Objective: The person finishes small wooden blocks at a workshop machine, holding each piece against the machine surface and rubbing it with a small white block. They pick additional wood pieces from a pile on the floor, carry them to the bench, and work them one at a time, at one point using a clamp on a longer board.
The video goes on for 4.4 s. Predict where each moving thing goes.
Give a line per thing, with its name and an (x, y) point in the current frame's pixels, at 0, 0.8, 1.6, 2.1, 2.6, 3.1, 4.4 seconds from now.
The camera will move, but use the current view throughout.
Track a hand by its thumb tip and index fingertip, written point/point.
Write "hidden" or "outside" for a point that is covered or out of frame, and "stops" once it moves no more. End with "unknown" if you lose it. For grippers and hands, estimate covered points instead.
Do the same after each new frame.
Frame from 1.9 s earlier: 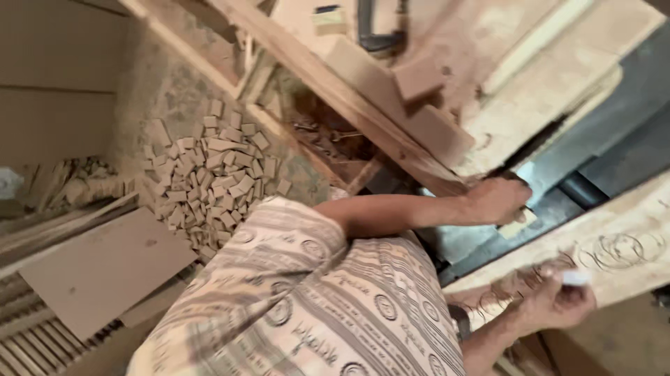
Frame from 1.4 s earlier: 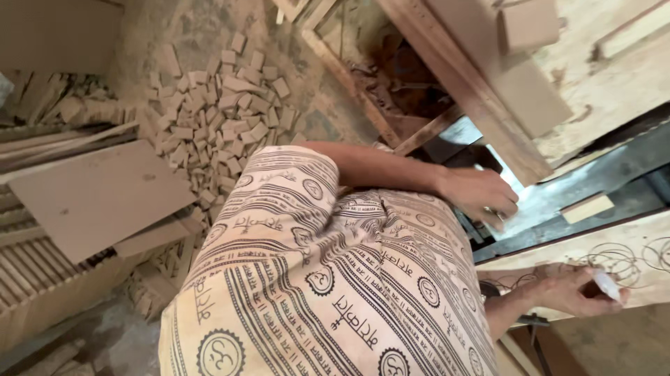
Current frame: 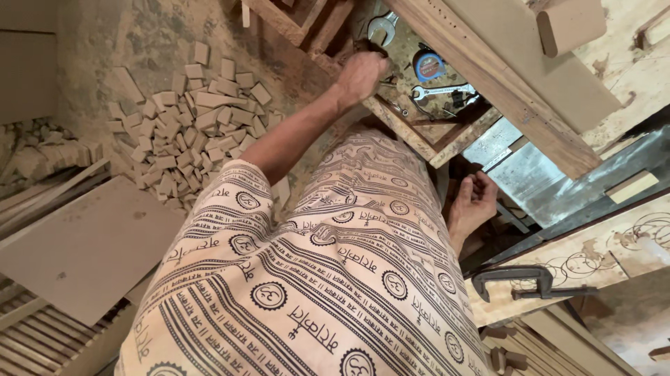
left hand: (382, 69)/(378, 69) (418, 106)/(434, 92) (411, 82)/(418, 81) (438, 93)/(446, 85) (321, 129)/(323, 117) (257, 143)/(262, 145) (238, 19)/(235, 18)
right hand: (469, 178)/(479, 174) (447, 186)/(454, 182) (503, 208)/(507, 206) (494, 181)/(497, 177) (356, 139)/(361, 131) (287, 70)/(289, 65) outside

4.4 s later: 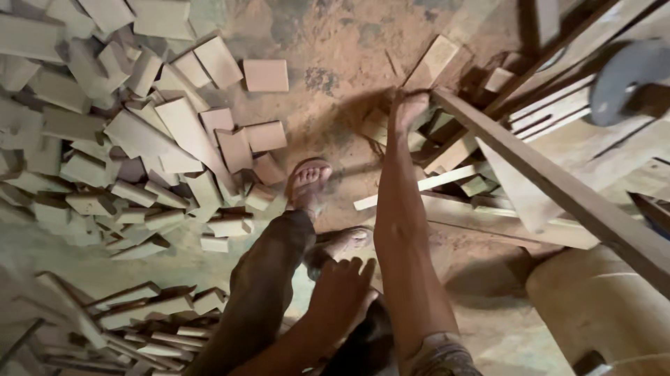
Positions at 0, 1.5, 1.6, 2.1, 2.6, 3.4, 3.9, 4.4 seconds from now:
left hand: (374, 296)/(369, 264) outside outside outside outside outside outside outside
right hand: (410, 72)/(416, 82) outside outside outside outside outside outside outside

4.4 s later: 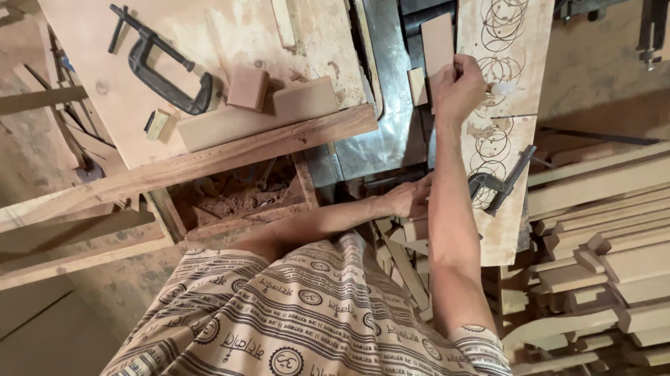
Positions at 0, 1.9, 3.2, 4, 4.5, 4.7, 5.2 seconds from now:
small white glue bottle: (502, 89) (502, 89) (502, 89) (500, 102) (424, 144) (434, 144) (429, 168)
flat rectangular wood piece: (439, 50) (438, 81) (424, 85) (423, 73) stops
left hand: (428, 208)/(447, 188) (447, 67)/(463, 72) (415, 89)/(433, 84) (418, 91)/(414, 91) (388, 124)/(398, 112) (386, 124)/(393, 115) (379, 128)/(385, 116)
right hand: (450, 68)/(454, 57) (526, 126)/(538, 119) (447, 125)/(465, 116) (486, 99)/(499, 96) (414, 146)/(426, 140) (426, 146)/(433, 140) (424, 166)/(432, 162)

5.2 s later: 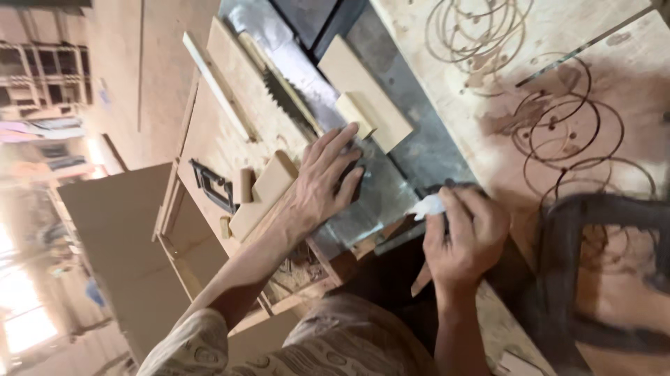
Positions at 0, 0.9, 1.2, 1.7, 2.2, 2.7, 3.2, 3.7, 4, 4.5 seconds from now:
small white glue bottle: (427, 206) (435, 199) (452, 189) (474, 168) (430, 181) stops
rounded brown wooden block: (244, 185) (244, 185) (244, 185) (244, 185) (250, 168) (239, 188) (229, 192) (279, 240) (305, 264) (282, 271)
long pale wooden stick: (218, 88) (218, 88) (218, 88) (218, 88) (218, 88) (194, 83) (196, 128) (246, 187) (385, 124) outside
left hand: (358, 170)/(357, 152) (359, 177)/(352, 166) (370, 177)/(358, 172) (302, 147)/(302, 130) (275, 174)/(247, 158) (264, 195)/(233, 174) (227, 200)/(243, 173) (253, 266)/(281, 251) (316, 276)/(299, 251) (281, 248)/(272, 238)
right hand: (436, 200)/(443, 190) (433, 190)/(454, 187) (445, 179)/(478, 171) (483, 193)/(516, 179) (316, 185)/(313, 172) (248, 127)/(251, 99) (253, 159)/(251, 150) (303, 231)/(314, 220) (438, 221)/(449, 209) (660, 373)/outside

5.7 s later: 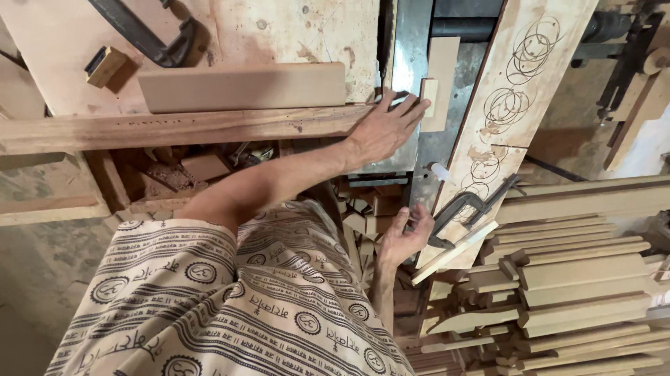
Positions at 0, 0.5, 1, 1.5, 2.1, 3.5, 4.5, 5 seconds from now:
black C-clamp: (147, 33) (147, 33) (147, 33) (147, 33) (147, 33) (155, 94) (166, 215) hidden
small yellow and black block: (105, 66) (105, 66) (105, 66) (105, 66) (85, 55) (144, 228) (170, 197) (209, 217)
left hand: (401, 135)/(420, 110) (395, 132)/(412, 110) (398, 131)/(417, 108) (400, 126)/(424, 112) outside (181, 197)/(170, 187) (176, 191)/(171, 186) (216, 211)/(214, 198)
right hand: (406, 208)/(419, 204) (459, 234)/(469, 231) (453, 233)/(462, 231) (427, 136)/(438, 128) (270, 90)/(272, 78) (115, 42)/(164, 64) (320, 195)/(323, 192) (301, 229)/(304, 223)

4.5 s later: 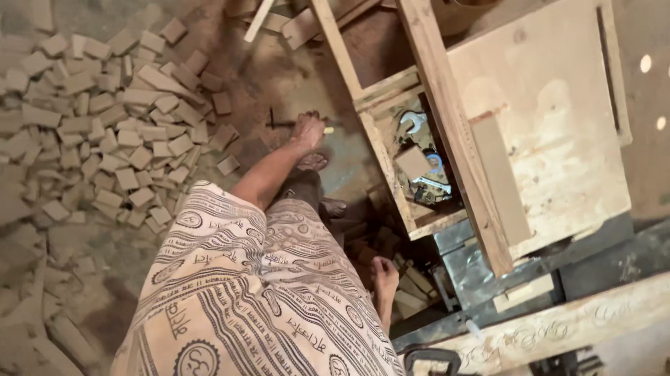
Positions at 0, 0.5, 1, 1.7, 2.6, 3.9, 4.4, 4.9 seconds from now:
small yellow and black block: (327, 131) (359, 185) (418, 187) (424, 201) stops
left hand: (325, 130)/(326, 124) (362, 187)/(362, 177) (402, 194)/(421, 188) (414, 181)/(430, 176) (460, 178)/(468, 167) (473, 185)/(479, 168) (472, 237)/(484, 232) (389, 341)/(395, 355)
right hand: (376, 254)/(375, 254) (338, 253)/(338, 251) (337, 268)/(335, 265) (419, 289)/(421, 286) (464, 261)/(477, 265) (479, 357)/(502, 369) (385, 365)/outside (412, 368)/outside

